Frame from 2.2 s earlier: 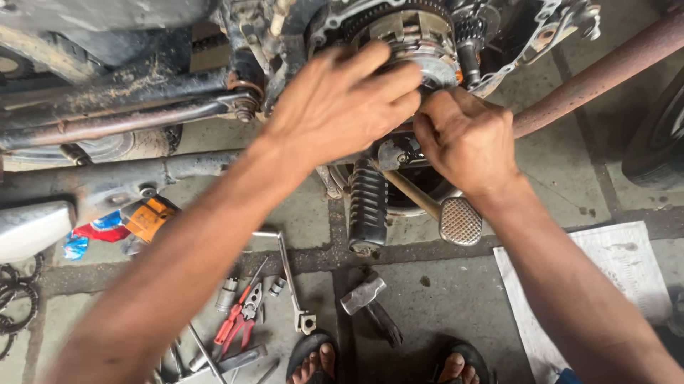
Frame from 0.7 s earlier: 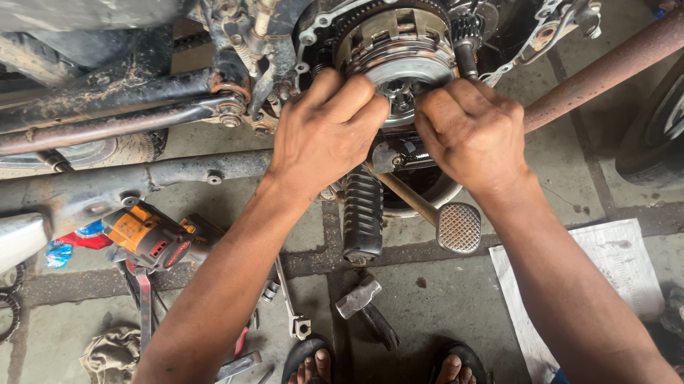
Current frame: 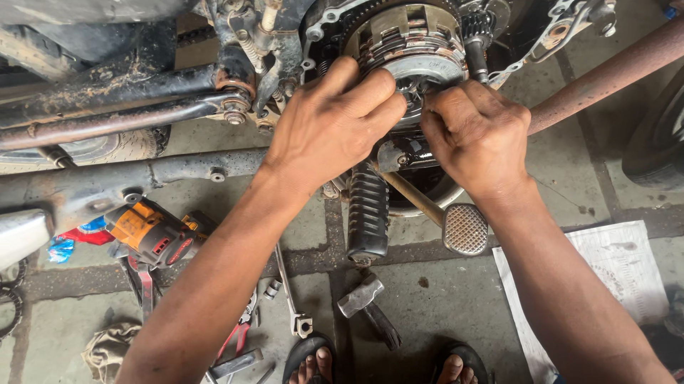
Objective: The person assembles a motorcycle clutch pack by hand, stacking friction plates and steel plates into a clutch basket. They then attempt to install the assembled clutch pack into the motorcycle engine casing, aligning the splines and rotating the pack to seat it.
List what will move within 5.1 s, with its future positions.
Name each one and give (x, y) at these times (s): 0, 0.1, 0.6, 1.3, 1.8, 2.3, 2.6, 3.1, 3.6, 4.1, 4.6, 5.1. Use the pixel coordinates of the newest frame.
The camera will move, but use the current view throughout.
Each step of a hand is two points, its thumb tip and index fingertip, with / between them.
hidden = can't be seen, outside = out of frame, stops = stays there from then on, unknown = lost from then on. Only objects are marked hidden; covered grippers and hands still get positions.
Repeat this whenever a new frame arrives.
left hand: (375, 107)/(384, 110) (376, 112)/(381, 113) (376, 113)/(385, 111) (373, 112)/(380, 111) (383, 118)/(380, 118) (386, 104)/(387, 100) (381, 105)/(387, 98) (377, 111)/(387, 106) (375, 102)/(386, 100) (371, 115)/(386, 109) (359, 111)/(378, 109) (367, 109)/(380, 106)
right hand: (426, 108)/(435, 108) (426, 108)/(434, 107) (427, 108)/(437, 108) (428, 110)/(438, 114) (437, 105)/(432, 111) (430, 91)/(416, 113) (429, 94)/(423, 114) (429, 91)/(422, 116) (428, 93)/(422, 122) (423, 97)/(414, 133) (423, 93)/(413, 128) (423, 93)/(416, 127)

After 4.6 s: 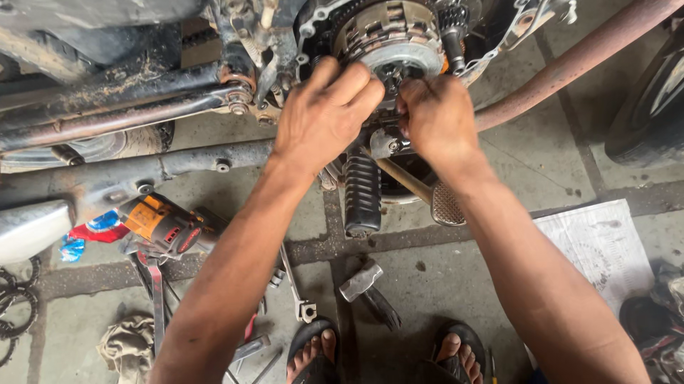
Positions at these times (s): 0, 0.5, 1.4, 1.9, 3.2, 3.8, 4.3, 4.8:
right hand: (409, 81)/(402, 113) (409, 80)/(404, 112) (406, 85)/(403, 111) (404, 80)/(398, 110) (404, 84)/(399, 111) (403, 83)/(401, 108) (409, 83)/(398, 115) (405, 84)/(419, 105)

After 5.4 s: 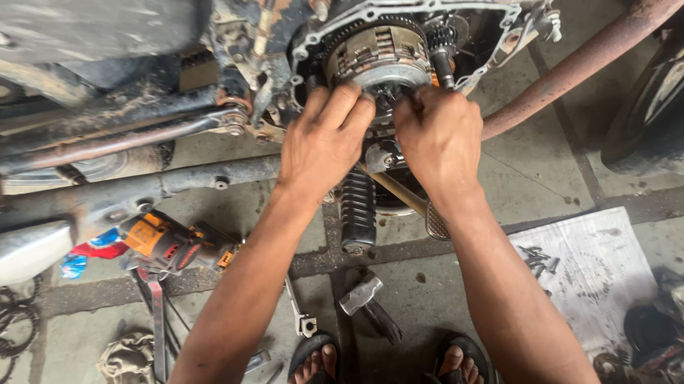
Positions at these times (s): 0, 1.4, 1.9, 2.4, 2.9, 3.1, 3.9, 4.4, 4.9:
left hand: (353, 117)/(367, 103) (291, 194)/(265, 169) (367, 137)/(351, 137) (378, 91)/(381, 109) (365, 97)/(375, 109) (366, 102)/(373, 120) (368, 105)/(359, 130) (368, 106)/(361, 126) (375, 99)/(361, 124)
right hand: (408, 98)/(413, 118) (372, 99)/(398, 76) (406, 99)/(419, 99) (412, 86)/(395, 96) (404, 94)/(393, 109) (403, 99)/(395, 118) (402, 102)/(408, 122) (403, 103)/(407, 122) (397, 109)/(393, 125)

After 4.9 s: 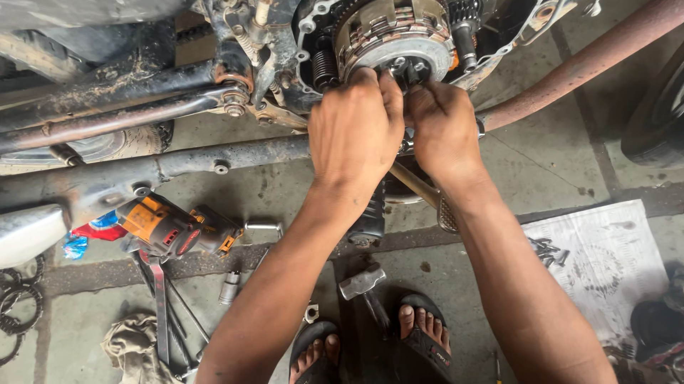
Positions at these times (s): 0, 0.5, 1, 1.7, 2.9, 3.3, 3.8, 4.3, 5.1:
left hand: (389, 76)/(373, 103) (386, 78)/(371, 107) (391, 80)/(369, 104) (392, 85)/(370, 107) (384, 77)/(394, 110) (375, 92)/(393, 113) (381, 81)/(395, 109) (385, 86)/(399, 112) (376, 90)/(389, 116)
right hand: (413, 87)/(407, 105) (413, 88)/(412, 110) (415, 89)/(404, 108) (415, 93)/(402, 112) (413, 93)/(397, 111) (422, 82)/(410, 107) (428, 85)/(416, 113) stops

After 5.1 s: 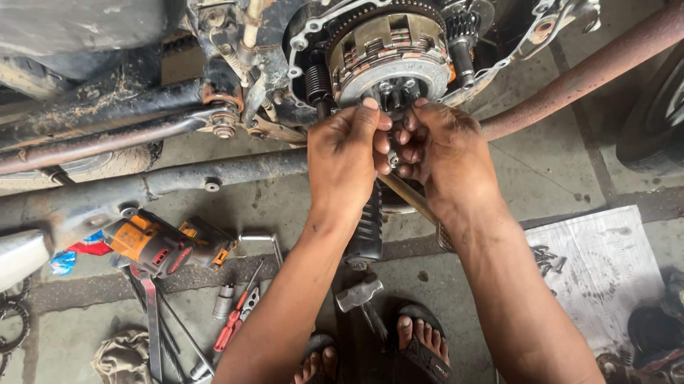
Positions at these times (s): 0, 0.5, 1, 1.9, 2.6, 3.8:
left hand: (372, 101)/(386, 127) (376, 102)/(390, 128) (375, 99)/(389, 127) (374, 100)/(388, 124) (372, 120)/(370, 93) (361, 123)/(355, 109)
right hand: (423, 99)/(416, 124) (425, 99)/(414, 125) (424, 97)/(417, 123) (425, 95)/(416, 125) (406, 131)/(396, 121) (389, 110)/(410, 97)

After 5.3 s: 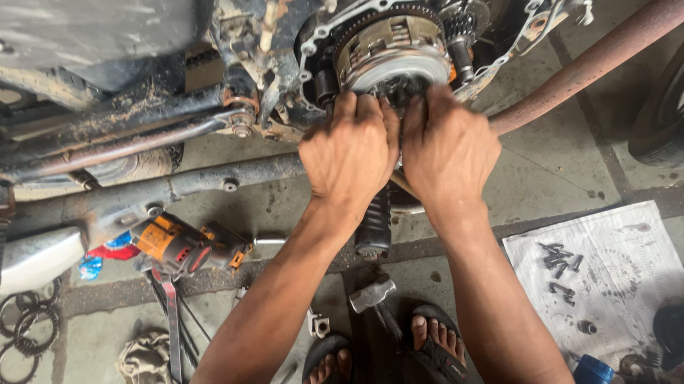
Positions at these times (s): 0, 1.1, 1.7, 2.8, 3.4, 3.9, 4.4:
left hand: (382, 104)/(367, 122) (405, 90)/(390, 110) (390, 86)/(385, 119) (376, 96)/(394, 129) (379, 97)/(395, 129) (378, 105)/(388, 138) (381, 104)/(390, 136)
right hand: (414, 96)/(425, 114) (384, 130)/(397, 122) (406, 108)/(399, 121) (412, 92)/(425, 111) (418, 92)/(426, 112) (417, 99)/(424, 117) (418, 96)/(424, 118)

